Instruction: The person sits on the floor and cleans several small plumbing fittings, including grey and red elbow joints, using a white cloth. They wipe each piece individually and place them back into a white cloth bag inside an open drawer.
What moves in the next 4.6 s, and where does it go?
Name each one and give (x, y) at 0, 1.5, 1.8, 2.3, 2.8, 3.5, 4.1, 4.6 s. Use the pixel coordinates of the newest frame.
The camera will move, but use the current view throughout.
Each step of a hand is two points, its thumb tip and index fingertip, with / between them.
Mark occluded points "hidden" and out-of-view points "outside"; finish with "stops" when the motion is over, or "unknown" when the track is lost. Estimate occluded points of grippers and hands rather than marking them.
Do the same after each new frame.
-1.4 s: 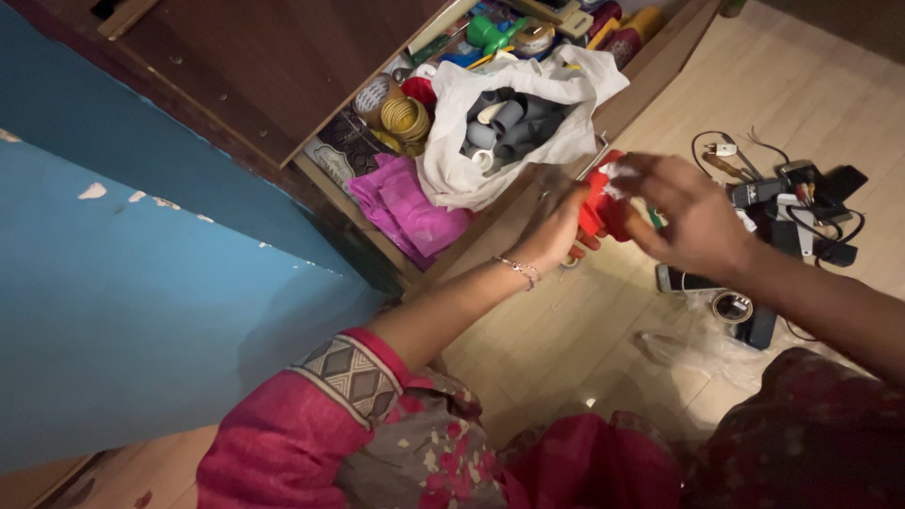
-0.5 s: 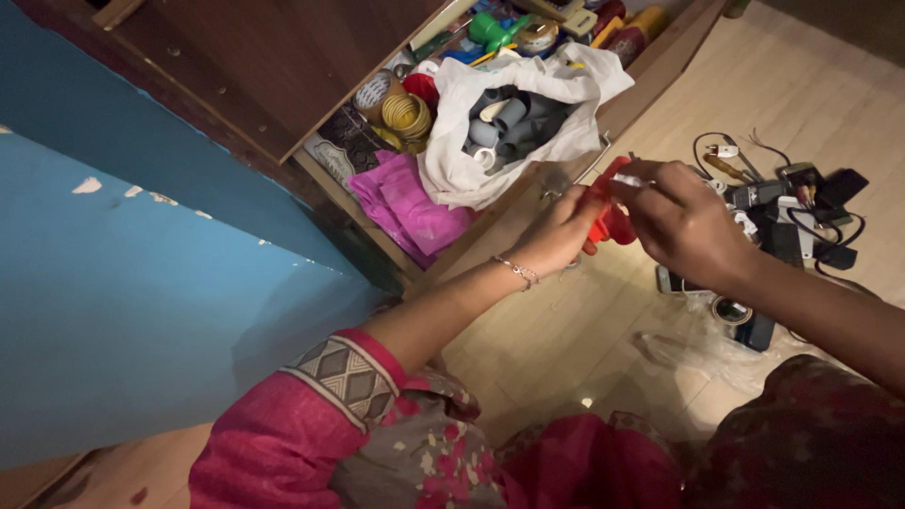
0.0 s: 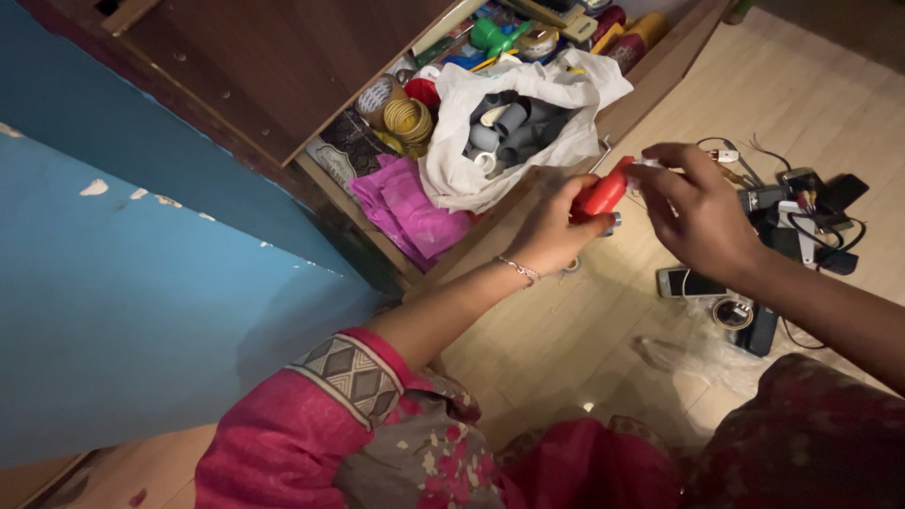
small white cloth: (642, 168) (627, 194) (608, 205) (614, 210) (651, 177) (657, 189) (654, 195) (663, 195)
left hand: (613, 223)/(598, 185) (604, 218)/(604, 148) (600, 214)/(594, 141) (602, 224)/(591, 149) (603, 225)/(569, 147) (617, 238)/(579, 163) (617, 227)/(571, 148) (615, 213)/(575, 137)
right hand: (643, 191)/(630, 169) (628, 206)/(624, 187) (627, 239)/(607, 210) (644, 248)/(622, 224) (653, 195)/(652, 179) (659, 199)/(654, 182) (632, 209)/(638, 179) (640, 205)/(650, 184)

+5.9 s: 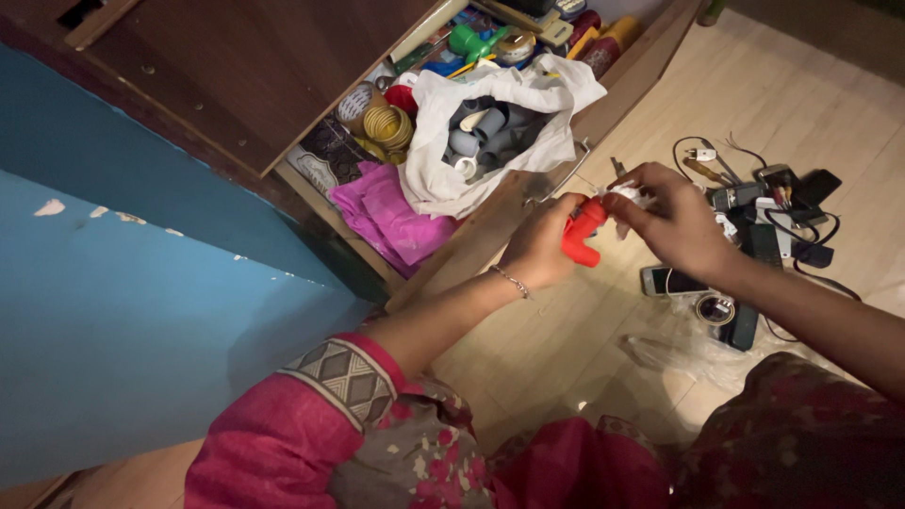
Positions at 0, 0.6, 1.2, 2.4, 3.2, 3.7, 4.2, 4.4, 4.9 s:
red plastic tap fitting: (581, 230) (575, 242) (572, 235) (588, 202) (582, 201) (588, 222) (601, 236) (597, 231) (613, 236)
small white cloth: (625, 194) (621, 217) (619, 217) (623, 206) (638, 194) (626, 209) (621, 210) (619, 211) hidden
left hand: (585, 253)/(589, 210) (584, 264)/(582, 216) (571, 249)/(578, 220) (561, 205)/(576, 189) (585, 222)/(581, 186) (600, 241)/(577, 223) (598, 248)/(601, 220) (602, 247)/(596, 216) (594, 238)/(617, 199)
right hand: (612, 202)/(615, 195) (603, 236)/(606, 217) (605, 233)/(602, 220) (599, 221)/(596, 224) (611, 201)/(619, 202) (628, 225)/(629, 201) (623, 215)/(614, 214) (625, 221)/(613, 210) (628, 208)/(602, 230)

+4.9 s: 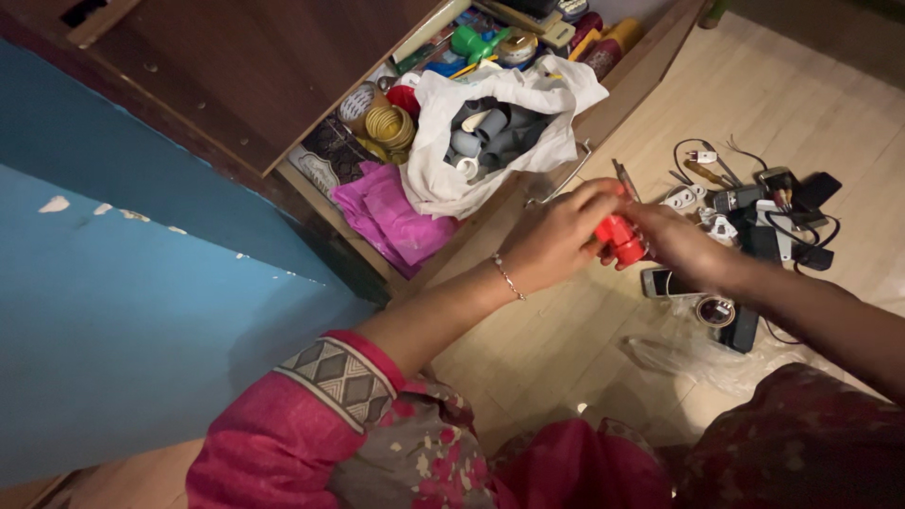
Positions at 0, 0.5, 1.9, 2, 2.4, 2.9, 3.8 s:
red plastic tap fitting: (617, 236) (608, 198) (608, 238) (611, 240) (604, 240) (618, 240) (600, 218)
left hand: (598, 238)/(622, 199) (611, 225)/(598, 169) (620, 254)/(604, 236) (623, 253)/(606, 235) (609, 259)/(592, 233) (615, 262)/(595, 238) (595, 213)/(584, 216)
right hand: (631, 209)/(605, 230) (639, 189)/(618, 195) (618, 234)/(614, 205) (626, 226)/(623, 202) (607, 238)/(616, 219) (631, 214)/(630, 212) (645, 235)/(632, 222)

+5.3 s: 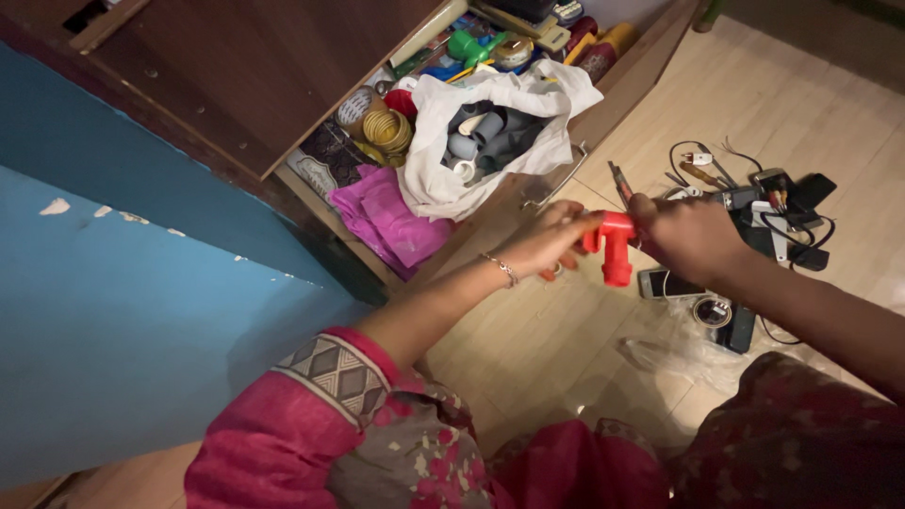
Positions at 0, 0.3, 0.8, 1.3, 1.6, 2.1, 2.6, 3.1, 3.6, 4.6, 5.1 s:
red plastic tap fitting: (612, 240) (603, 244) (611, 225) (603, 220) (594, 204) (591, 200) (594, 203) (585, 202) (609, 216) (592, 218) (581, 207)
small white cloth: hidden hidden (640, 237) (634, 250) (650, 210) (647, 217) (644, 208) (641, 198) (654, 190) (638, 184) (628, 202)
left hand: (595, 224)/(582, 222) (617, 270)/(605, 214) (578, 231)/(598, 191) (611, 229)/(602, 234) (592, 209)/(587, 210) (593, 206)/(586, 204) (600, 216)/(589, 203) (595, 224)/(580, 209) (601, 236)/(592, 212) (601, 222)/(577, 214) (573, 219)/(563, 200)
right hand: (638, 239)/(649, 210) (632, 245)/(630, 189) (601, 265)/(612, 247) (633, 248)/(630, 218) (627, 238)/(635, 203) (651, 186)/(643, 185) (651, 176)/(648, 186) (632, 194)/(628, 198) (668, 170)/(663, 179) (627, 189)/(640, 187) (619, 221)/(612, 207)

